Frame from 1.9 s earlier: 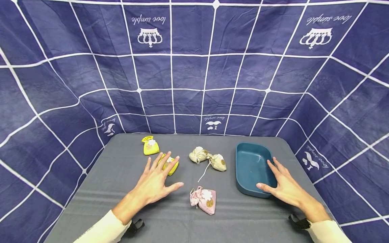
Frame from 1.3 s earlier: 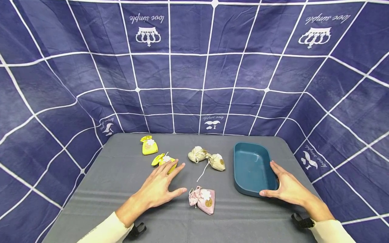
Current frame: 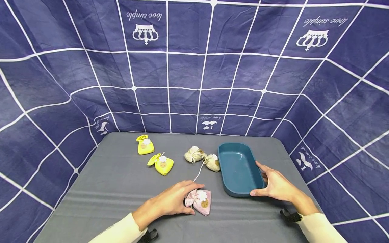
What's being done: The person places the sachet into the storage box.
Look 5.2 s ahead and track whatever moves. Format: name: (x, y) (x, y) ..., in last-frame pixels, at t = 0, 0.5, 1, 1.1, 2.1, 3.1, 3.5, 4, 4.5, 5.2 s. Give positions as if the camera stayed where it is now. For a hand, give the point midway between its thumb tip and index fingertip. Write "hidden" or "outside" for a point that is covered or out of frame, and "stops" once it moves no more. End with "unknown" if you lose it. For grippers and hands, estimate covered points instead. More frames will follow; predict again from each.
pink sachet: (200, 200) (202, 201) (205, 200) (205, 198) (221, 160) (232, 148) (231, 150) (230, 155) stops
left hand: (197, 202) (200, 203) (200, 201) (201, 199) (216, 160) (226, 146) (225, 149) (225, 149) (222, 150) (214, 162)

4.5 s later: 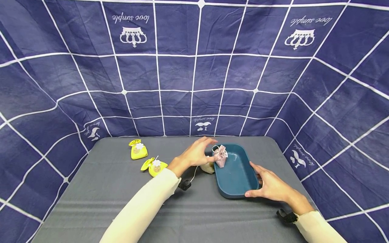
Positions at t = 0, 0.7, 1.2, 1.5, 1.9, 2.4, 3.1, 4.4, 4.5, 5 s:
beige sachet: (208, 167) (208, 167) (206, 164) (206, 164) (206, 163) (204, 160) (213, 149) (235, 146) (235, 147) (234, 152)
left hand: (216, 151) (208, 164) (207, 166) (207, 166) (206, 166) (204, 162) (212, 150) (235, 147) (234, 148) (235, 150)

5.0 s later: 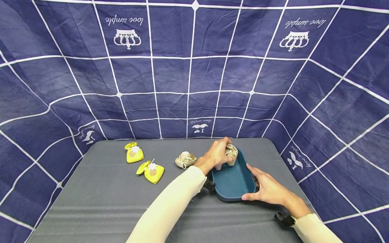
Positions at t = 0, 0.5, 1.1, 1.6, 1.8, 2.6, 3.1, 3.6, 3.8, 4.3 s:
beige sachet: (185, 160) (185, 160) (185, 160) (185, 160) (185, 160) (187, 160) (187, 160) (189, 160) (190, 159) (192, 156)
left hand: (232, 152) (228, 152) (212, 154) (194, 156) (190, 158) (185, 160) (186, 160) (187, 160) (187, 160) (191, 157)

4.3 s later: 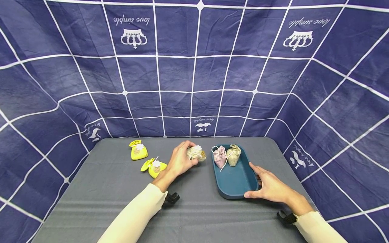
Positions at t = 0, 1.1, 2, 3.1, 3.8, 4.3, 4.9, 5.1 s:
beige sachet: (196, 153) (219, 156) (225, 167) (224, 172) stops
left hand: (194, 155) (216, 157) (224, 167) (220, 167) (194, 163) (171, 162) (156, 171) (154, 173)

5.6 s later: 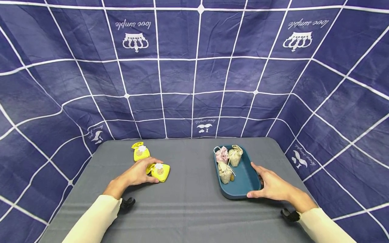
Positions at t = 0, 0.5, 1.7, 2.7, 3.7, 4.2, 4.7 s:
yellow sachet: (159, 171) (160, 172) (166, 169) (183, 164) (208, 157) (223, 155) (235, 156)
left hand: (157, 175) (157, 175) (163, 168) (180, 163) (205, 158) (220, 155) (233, 156)

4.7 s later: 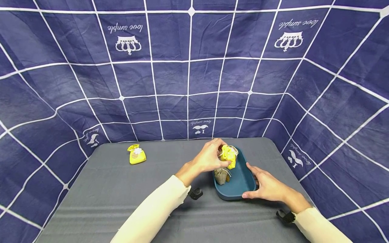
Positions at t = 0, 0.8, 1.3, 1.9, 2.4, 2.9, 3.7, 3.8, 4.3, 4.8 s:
yellow sachet: (229, 156) (235, 161) (234, 170) stops
left hand: (227, 156) (235, 161) (235, 164) (224, 160) (203, 157) (176, 153) (145, 148) (142, 148) (132, 150) (133, 152)

